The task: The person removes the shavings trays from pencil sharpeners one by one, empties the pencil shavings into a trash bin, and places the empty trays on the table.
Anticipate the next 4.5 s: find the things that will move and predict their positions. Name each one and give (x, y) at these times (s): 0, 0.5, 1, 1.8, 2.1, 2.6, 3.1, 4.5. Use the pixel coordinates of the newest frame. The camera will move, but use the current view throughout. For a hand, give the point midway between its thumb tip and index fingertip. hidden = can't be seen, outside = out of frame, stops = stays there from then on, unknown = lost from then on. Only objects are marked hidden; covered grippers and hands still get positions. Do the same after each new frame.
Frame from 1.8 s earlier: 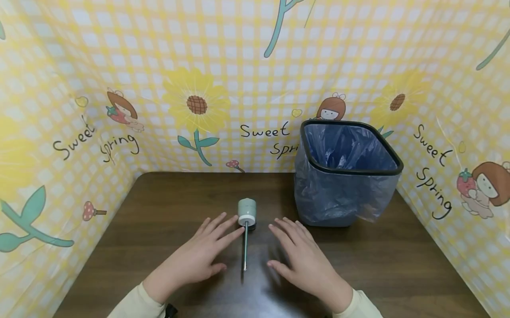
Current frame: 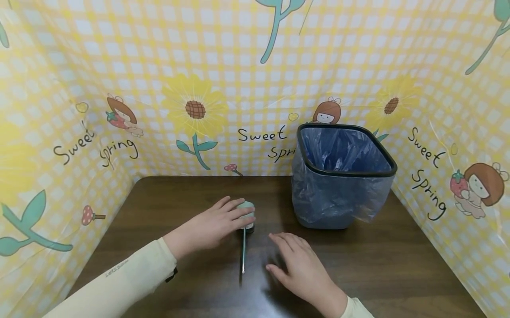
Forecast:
mint green pencil sharpener with pencil: (247, 216) (247, 216) (247, 216) (247, 216) (245, 221) (245, 222) (245, 223) (235, 229)
dark translucent shavings tray: (248, 231) (248, 231) (248, 231) (248, 231) (248, 231) (248, 231) (246, 232) (238, 240)
left hand: (233, 224) (239, 217) stops

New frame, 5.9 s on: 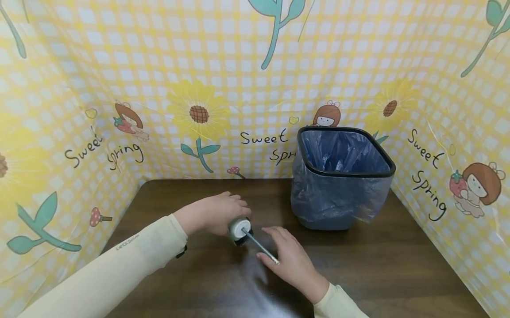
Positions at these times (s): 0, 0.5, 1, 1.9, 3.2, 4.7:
mint green pencil sharpener with pencil: (238, 229) (238, 230) (240, 230) (241, 233) (242, 236) (242, 240)
dark translucent shavings tray: (241, 241) (242, 243) (244, 244) (248, 246) (251, 247) (251, 250)
left hand: (231, 227) (231, 228) (232, 229) (234, 231) (236, 231) (236, 237)
right hand: (251, 240) (248, 240) (245, 239) (241, 241) stops

